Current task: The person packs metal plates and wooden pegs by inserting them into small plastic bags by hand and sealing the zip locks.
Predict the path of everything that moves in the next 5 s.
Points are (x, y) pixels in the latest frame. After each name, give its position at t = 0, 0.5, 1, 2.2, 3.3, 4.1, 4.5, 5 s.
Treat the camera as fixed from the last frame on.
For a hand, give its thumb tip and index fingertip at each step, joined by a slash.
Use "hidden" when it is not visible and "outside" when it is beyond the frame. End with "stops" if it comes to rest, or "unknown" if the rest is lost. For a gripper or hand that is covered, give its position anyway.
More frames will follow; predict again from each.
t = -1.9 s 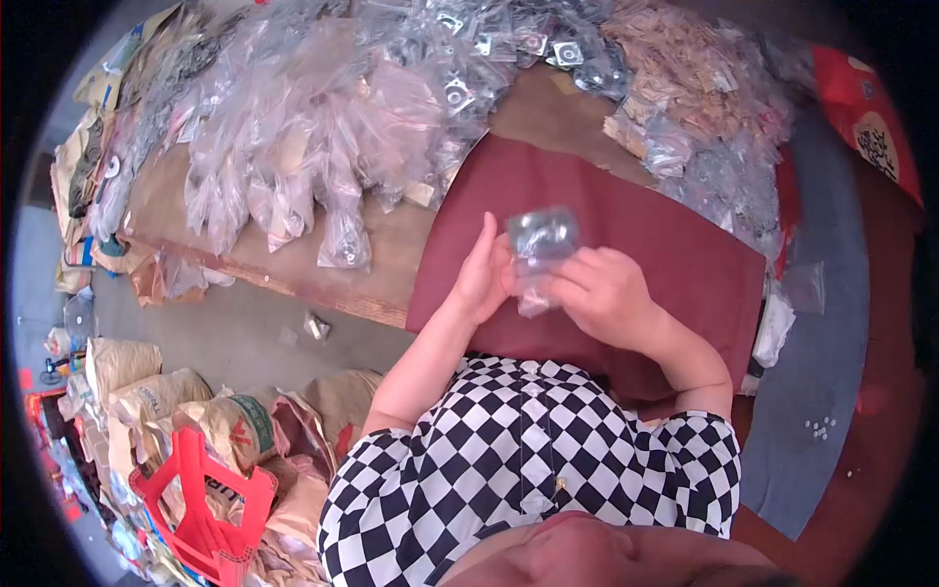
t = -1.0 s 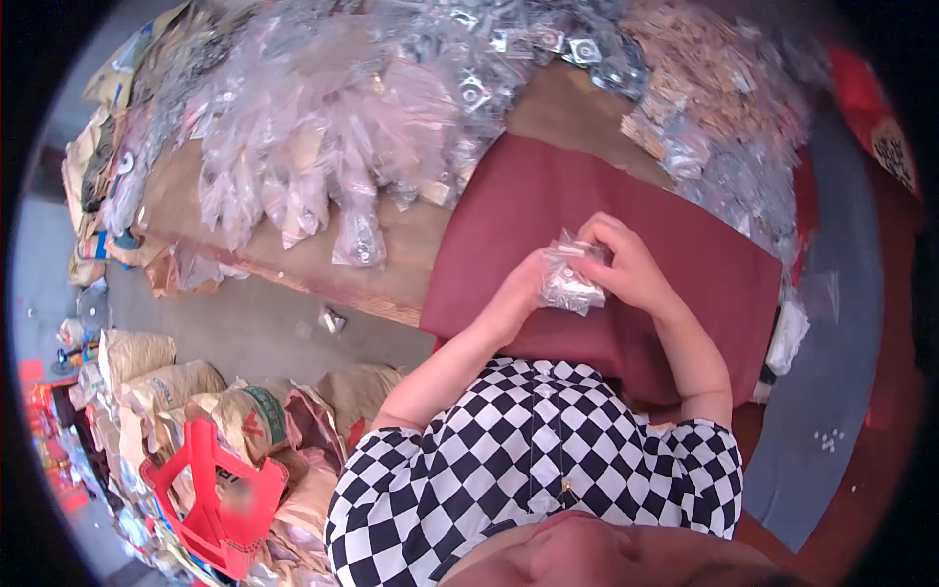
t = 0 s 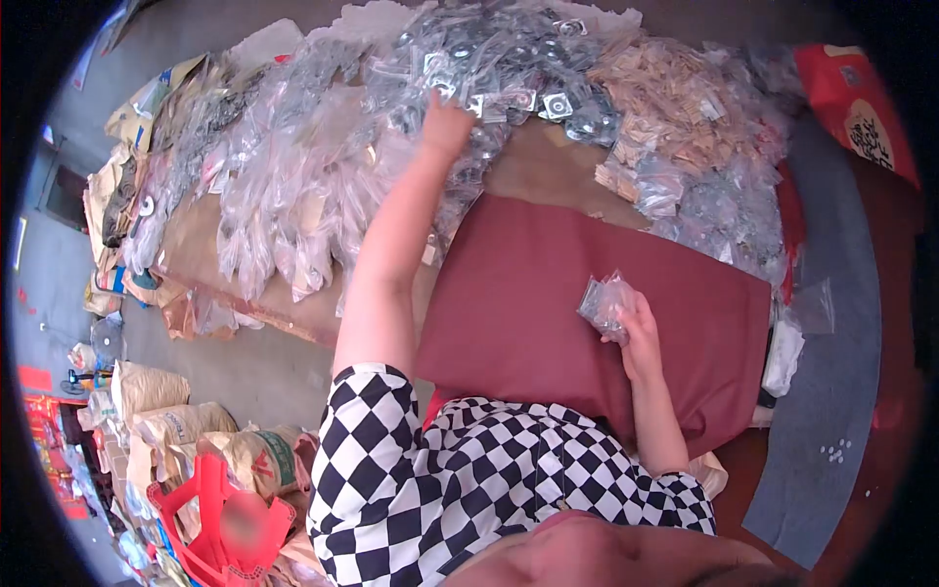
bundle of bagged metal plates and pegs: (606, 305) (615, 310) (613, 306) (624, 301) (534, 278) (517, 264) (502, 261) hidden
small bag of screws: hidden hidden hidden hidden (543, 301) (535, 358) stops
clear zip bag of hardware: hidden hidden (506, 114) (511, 282) (502, 301) (494, 297) (486, 295) (511, 290)
left hand: (460, 127)/(466, 123) (445, 186)/(449, 178) (459, 118)/(470, 113) (488, 251)/(483, 242) (502, 302)/(511, 289) (497, 289)/(507, 281) (484, 292)/(495, 285) (489, 315)/(500, 309)
right hand: (620, 308)/(616, 289) (628, 313)/(625, 295) (628, 310)/(626, 288) (635, 308)/(636, 285) (531, 276)/(515, 260) (520, 257)/(512, 250) (531, 272)/(508, 232) (530, 337)/(521, 323)

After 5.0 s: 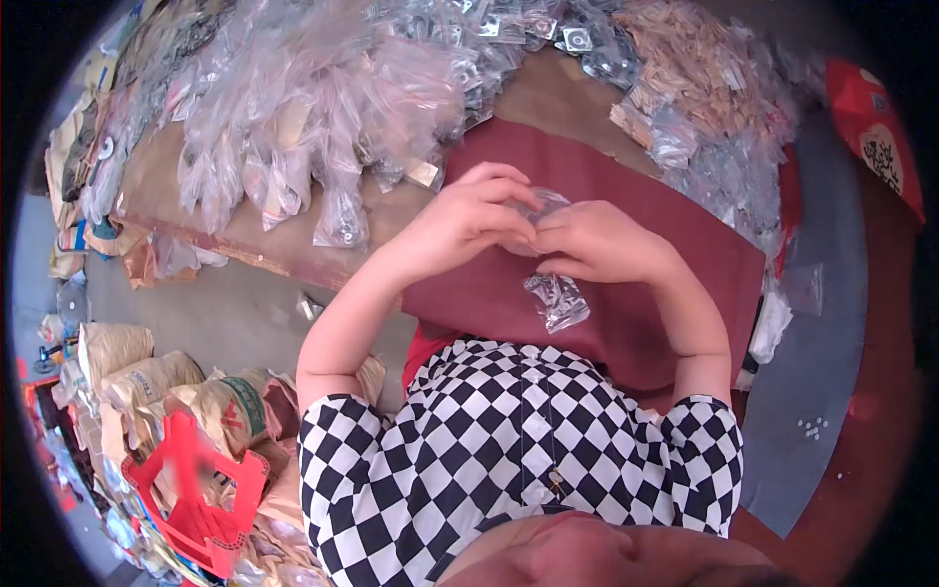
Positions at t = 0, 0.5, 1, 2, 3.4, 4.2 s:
small bag of screws: (558, 301) (559, 312) (539, 230) hidden hidden hidden
clear zip bag of hardware: (537, 220) (536, 227) (526, 234) (545, 231) (552, 237) (495, 239)
left hand: (514, 246)/(529, 240) (487, 240)/(508, 236) (491, 251)/(509, 247) (519, 262)/(535, 242) (557, 229)/(558, 216) (499, 267)/(492, 228)
right hand: (550, 275)/(541, 257) (552, 310)/(555, 289) (562, 251)/(550, 227) (583, 249)/(583, 235) (586, 232)/(586, 222) (554, 245)/(556, 202)

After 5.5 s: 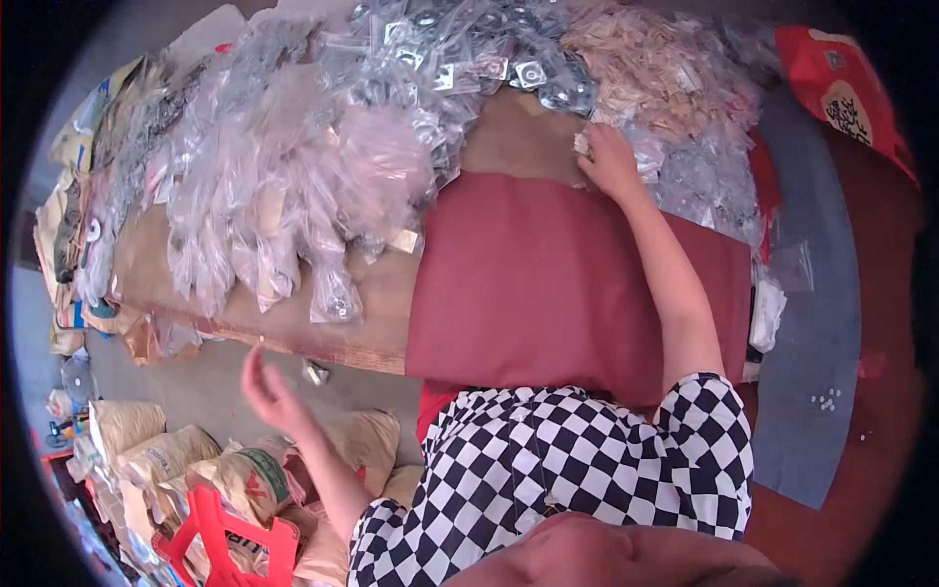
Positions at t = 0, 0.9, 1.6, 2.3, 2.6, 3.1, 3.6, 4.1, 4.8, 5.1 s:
small bag of wooden pegs: (582, 144) (506, 293) (463, 281) hidden hidden hidden hidden hidden hidden hidden
small bag of metal plates: hidden hidden (515, 106) (545, 275) (505, 271) (508, 272) (515, 270) (523, 277) (517, 306) (496, 293)
small bag of screws: hidden hidden hidden hidden hidden hidden (694, 185) (583, 274) (541, 260) (504, 272)
left hand: (271, 366)/(255, 352) (510, 305)/(505, 268) (453, 279)/(448, 272) (535, 290)/(534, 272) (488, 274)/(494, 260) (492, 273)/(499, 265) (496, 270)/(503, 263) (485, 261)/(513, 256) (506, 297)/(513, 273) (477, 283)/(489, 268)
right hand: (583, 144)/(588, 128) (459, 103)/(477, 107) (518, 94)/(525, 99) (581, 227)/(581, 224) (674, 191)/(678, 182) (711, 172)/(711, 172) (692, 186)/(697, 172) (572, 264)/(564, 251) (534, 267)/(515, 254) (515, 324)/(489, 305)

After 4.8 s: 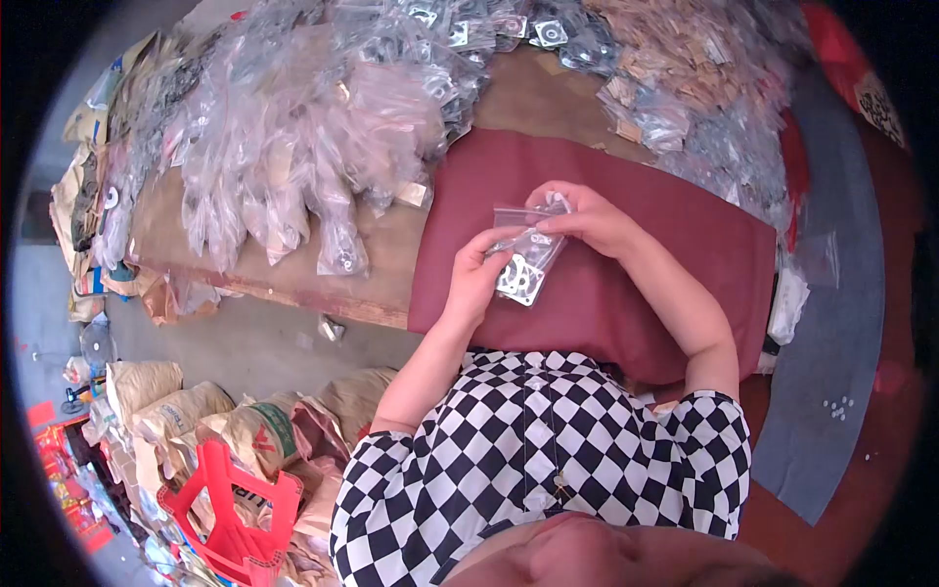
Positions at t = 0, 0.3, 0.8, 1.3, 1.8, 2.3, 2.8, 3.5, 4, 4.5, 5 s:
small bag of metal plates: (522, 264) (500, 249) (512, 234) (575, 225) (592, 224) (598, 219) (596, 216) (553, 210) (552, 242) hidden hidden
small bag of screws: (549, 217) (510, 228) hidden hidden hidden hidden hidden hidden hidden hidden hidden
clear zip bag of hardware: hidden hidden hidden hidden hidden (547, 200) (523, 208) (540, 237) (555, 254) (537, 251) (541, 242)
left hand: (512, 254)/(520, 230) (482, 239)/(495, 224) (514, 247)/(495, 203) (514, 169)/(498, 128) (399, 59)/(400, 56) (490, 189)/(505, 165) (494, 199)/(479, 197) (514, 244)/(526, 235) (517, 270)/(537, 261) (501, 274)/(522, 262) (487, 255)/(514, 241)
right hand: (541, 224)/(522, 210) (518, 282)/(491, 261) (520, 233)/(515, 183) (584, 216)/(577, 208) (603, 219)/(598, 214) (612, 213)/(606, 204) (612, 217)/(605, 205) (556, 217)/(543, 200) (579, 244)/(556, 210) (579, 272)/(560, 246) (592, 254)/(605, 242)

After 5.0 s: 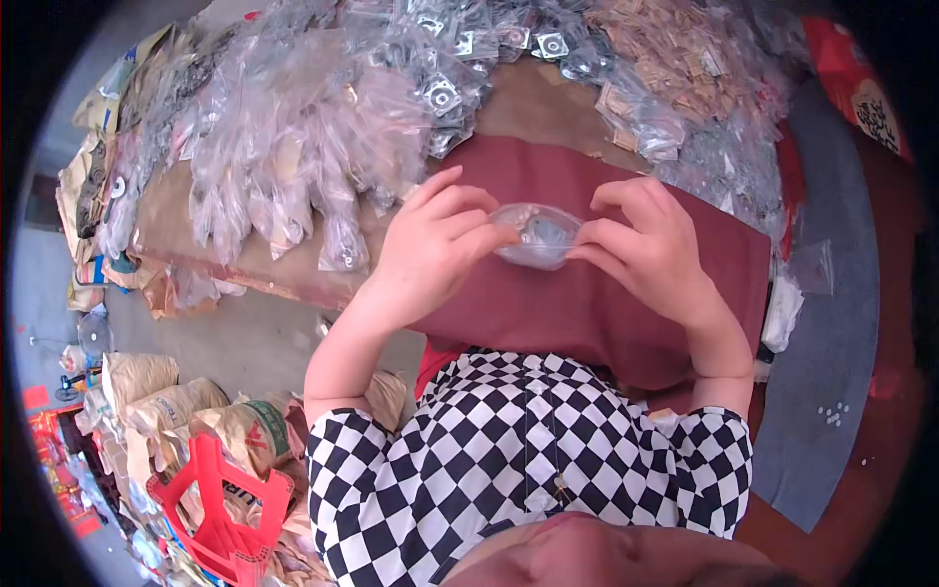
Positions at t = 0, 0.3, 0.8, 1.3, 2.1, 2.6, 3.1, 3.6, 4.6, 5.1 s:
clear zip bag of hardware: (534, 236) (531, 242) (545, 245) (539, 246) (552, 244) (531, 237) (265, 437) hidden hidden hidden
open brown paper sack: (318, 418) (318, 418) (318, 418) (318, 418) (318, 418) (318, 418) (318, 418) (338, 415) stops
left hand: (482, 249)/(508, 235) (491, 248)/(504, 231) (533, 274)/(536, 251) (506, 253)/(502, 238) (535, 224)/(534, 217) (548, 271)/(540, 216) (275, 427)/(265, 440) (294, 420)/(279, 427) (377, 432)/(376, 434) (363, 438)/(361, 448)
right hand: (582, 248)/(594, 236) (577, 253)/(583, 243) (576, 256)/(566, 250) (586, 247)/(587, 243) (602, 252)/(605, 246) (583, 224)/(586, 208) (596, 215)/(592, 199) (587, 208)/(583, 184) (554, 199)/(547, 193) (556, 198)/(547, 186)

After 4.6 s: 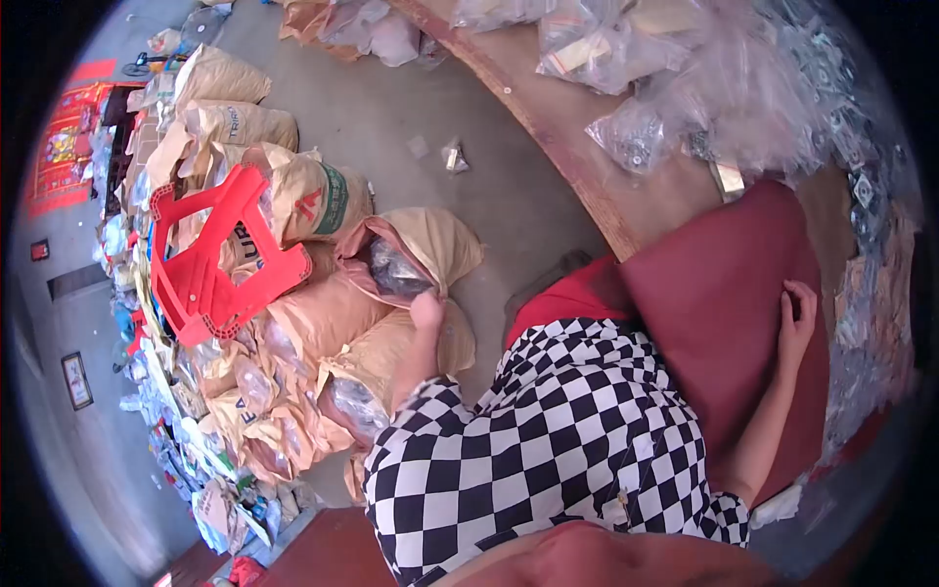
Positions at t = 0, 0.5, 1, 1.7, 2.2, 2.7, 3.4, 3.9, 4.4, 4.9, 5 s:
small bag of metal plates: hidden hidden (829, 155) (783, 294) (796, 339) (760, 315) (750, 306) (754, 306) (762, 317) (741, 326) (734, 316)
small bag of wooden pegs: hidden hidden hidden (886, 309) (860, 306) (790, 319) (779, 307) (783, 301) (793, 294) (804, 285) (804, 285)
small bag of screws: hidden hidden hidden hidden hidden hidden (838, 400) (861, 382) (791, 320) (727, 371) (762, 340)
open brown paper sack: (411, 257) (415, 251) (484, 287) stops
left hand: (440, 294)/(437, 293) (423, 288)/(410, 293) (473, 189)/(467, 158) (786, 304)/(783, 299) (798, 316)/(807, 325) (775, 295)/(790, 268) (764, 280)/(759, 282) (772, 280)/(769, 280) (776, 279)/(776, 280) (757, 304)/(758, 314) (752, 300)/(754, 305)
right hand: (787, 297)/(788, 287) (786, 295)/(790, 281) (825, 167)/(841, 160) (857, 288)/(860, 278) (853, 308)/(856, 301) (862, 346)/(859, 348) (846, 394)/(848, 394) (860, 396)/(868, 386) (804, 329)/(807, 327) (744, 381)/(749, 375) (780, 345)/(783, 337)

